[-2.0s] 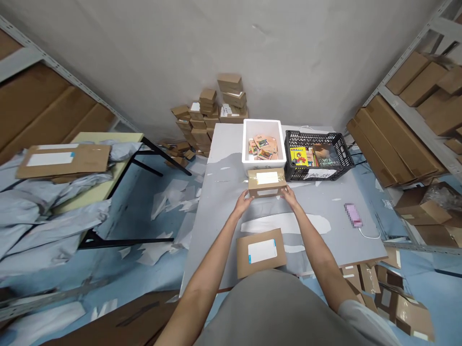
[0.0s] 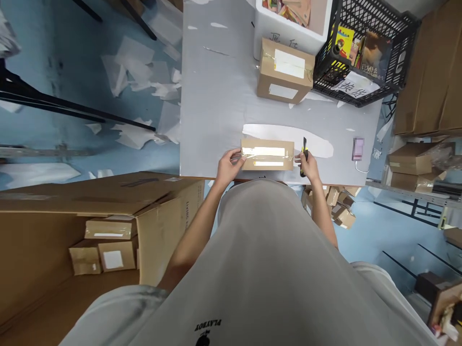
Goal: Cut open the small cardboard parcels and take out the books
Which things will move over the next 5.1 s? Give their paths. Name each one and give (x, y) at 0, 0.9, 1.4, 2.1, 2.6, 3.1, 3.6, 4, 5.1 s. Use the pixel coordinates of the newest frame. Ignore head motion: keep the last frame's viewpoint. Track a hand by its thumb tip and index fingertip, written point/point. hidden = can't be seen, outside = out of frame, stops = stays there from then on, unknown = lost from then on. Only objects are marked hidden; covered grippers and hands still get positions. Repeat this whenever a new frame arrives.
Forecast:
small cardboard parcel with white labels: (267, 155) (258, 155) (258, 155) (260, 154) (255, 156) (254, 159) (262, 165) (272, 165) (275, 164)
black and yellow utility knife: (304, 157) (261, 161) (259, 159) (260, 160) (260, 164) (260, 164) (274, 166) (287, 171) (279, 169)
left hand: (244, 158)/(241, 149) (249, 164)/(249, 150) (249, 163)/(249, 149) (251, 163)/(250, 148) (250, 166)/(250, 151) (249, 168)/(250, 152) (256, 170)/(257, 155) (256, 168)/(254, 155) (256, 166)/(252, 154)
right hand: (299, 149)/(299, 155) (254, 162)/(260, 161) (252, 161)/(258, 156) (258, 160)/(259, 156) (255, 164)/(261, 161) (255, 165)/(258, 161) (270, 168)/(274, 166) (288, 172)/(288, 171) (280, 175)/(277, 172)

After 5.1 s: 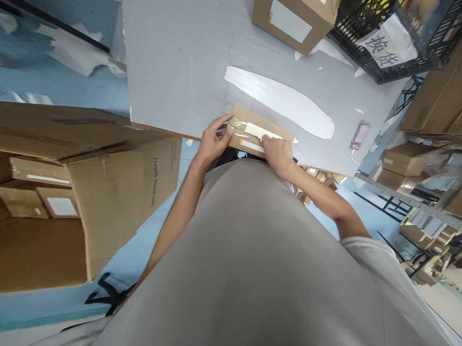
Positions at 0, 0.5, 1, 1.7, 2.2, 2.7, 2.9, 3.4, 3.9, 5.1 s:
small cardboard parcel with white labels: (260, 134) (250, 128) (243, 127) (236, 126) (232, 121) (264, 127) stops
black and yellow utility knife: (265, 141) (281, 147) (287, 144) (286, 146) (277, 129) (303, 132) (284, 137) (247, 137) (246, 139) (243, 140)
left hand: (235, 131)/(234, 114) (227, 121)/(217, 97) (230, 104)/(213, 92) (223, 100)/(210, 92) (191, 85)/(192, 98) unknown
right hand: (265, 149)/(262, 145) (282, 145)/(277, 144) (284, 147)/(280, 146) (283, 144)/(283, 143) (274, 122)/(265, 128) (297, 126)/(293, 128) (280, 132)/(277, 135) (241, 136)/(243, 142) (241, 136)/(242, 141) (241, 146)/(246, 149)

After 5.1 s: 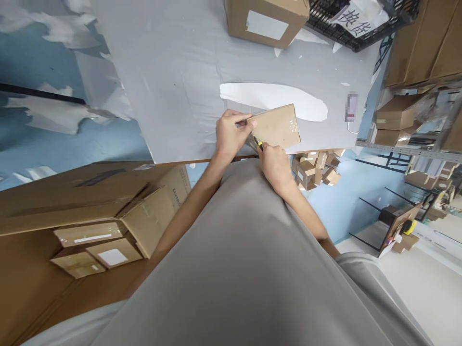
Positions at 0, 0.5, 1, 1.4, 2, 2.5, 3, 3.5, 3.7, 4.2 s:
black and yellow utility knife: (261, 145) (281, 152) (306, 137) (299, 140) (296, 138) (294, 138) (296, 137) (295, 145) stops
left hand: (256, 122)/(253, 119) (253, 118)/(250, 114) (283, 126)/(281, 116) (290, 131)/(288, 126) (293, 131)/(291, 121) (294, 130)/(292, 123) (292, 130)/(292, 126) (291, 131)/(291, 125) stops
right hand: (262, 152)/(264, 152) (281, 152)/(279, 153) (304, 133)/(298, 137) (298, 137)/(290, 139) (292, 138)/(290, 127) (292, 138)/(294, 129) (296, 141)/(296, 134) (296, 148)/(295, 143) (296, 149)/(295, 144) (297, 146)/(296, 136)

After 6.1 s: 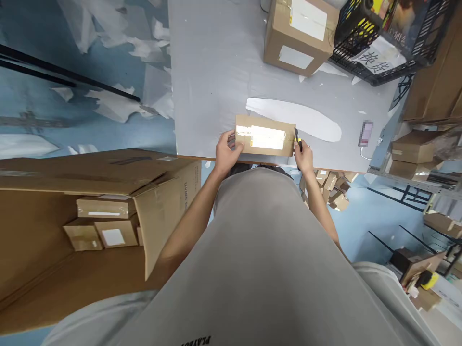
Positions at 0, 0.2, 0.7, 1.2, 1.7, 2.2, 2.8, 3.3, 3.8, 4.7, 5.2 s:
small cardboard parcel with white labels: (265, 136) (266, 137) (266, 137) (267, 136) (267, 135) (265, 134) (266, 134) (269, 136) (272, 142) (298, 149) (294, 148)
black and yellow utility knife: (298, 142) (292, 138) (256, 142) (255, 140) (253, 134) (256, 134) (254, 134) (257, 136) (306, 148) (341, 157) (363, 141)
left hand: (243, 142)/(239, 130) (246, 143)/(238, 123) (248, 146)/(245, 128) (248, 146)/(245, 127) (245, 145)/(242, 127) (244, 144)/(241, 125) (244, 144)/(242, 126) (249, 144)/(246, 127) (253, 144)/(249, 129) (308, 139)/(297, 133) (303, 138)/(297, 134)
right hand: (296, 140)/(291, 144) (288, 136)/(286, 137) (253, 143)/(256, 141) (251, 140)/(254, 137) (252, 135)/(252, 132) (256, 137)/(254, 135) (252, 134)/(250, 134) (251, 139)/(252, 136) (304, 147)/(299, 146) (342, 156)/(333, 158) (364, 142)/(359, 140)

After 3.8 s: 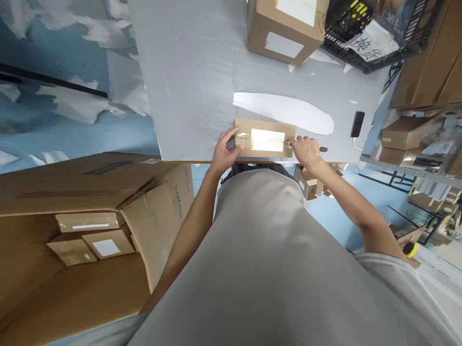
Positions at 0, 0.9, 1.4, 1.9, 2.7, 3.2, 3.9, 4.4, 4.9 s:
small cardboard parcel with white labels: (264, 139) (291, 144) (287, 143) (288, 144) (293, 138) (270, 141) (277, 143) (284, 134) (285, 134)
black and yellow utility knife: (300, 145) (334, 150) (355, 132) (351, 125) (333, 145) (292, 152) (306, 157) (314, 151) (298, 150)
left hand: (245, 145)/(239, 128) (301, 134)/(289, 129) (295, 133)/(290, 130) (293, 128)/(290, 134) (278, 125)/(275, 136) (242, 128)/(244, 135) (253, 118)/(250, 127) (255, 117)/(251, 123) (189, 95)/(177, 77)
right hand: (298, 145)/(293, 143) (336, 150)/(326, 152) (355, 133)/(351, 131) (351, 124)/(347, 122) (332, 141)/(322, 140) (290, 150)/(285, 143) (304, 149)/(298, 150) (309, 143)/(304, 146) unknown

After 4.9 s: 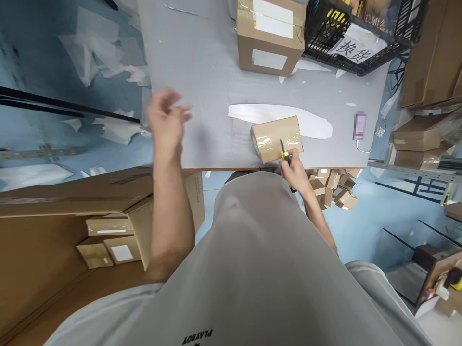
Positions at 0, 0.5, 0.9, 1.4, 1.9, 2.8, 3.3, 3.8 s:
black and yellow utility knife: (287, 152) (266, 152) (264, 152) (264, 151) (262, 150) (263, 161) (312, 144) (306, 144)
left hand: (181, 107)/(171, 93) (255, 133)/(253, 128) (255, 133)/(254, 128) (256, 133)/(254, 128) (255, 132)/(254, 127) (255, 130)/(254, 127) (278, 136)/(274, 122) (299, 138)/(295, 134)

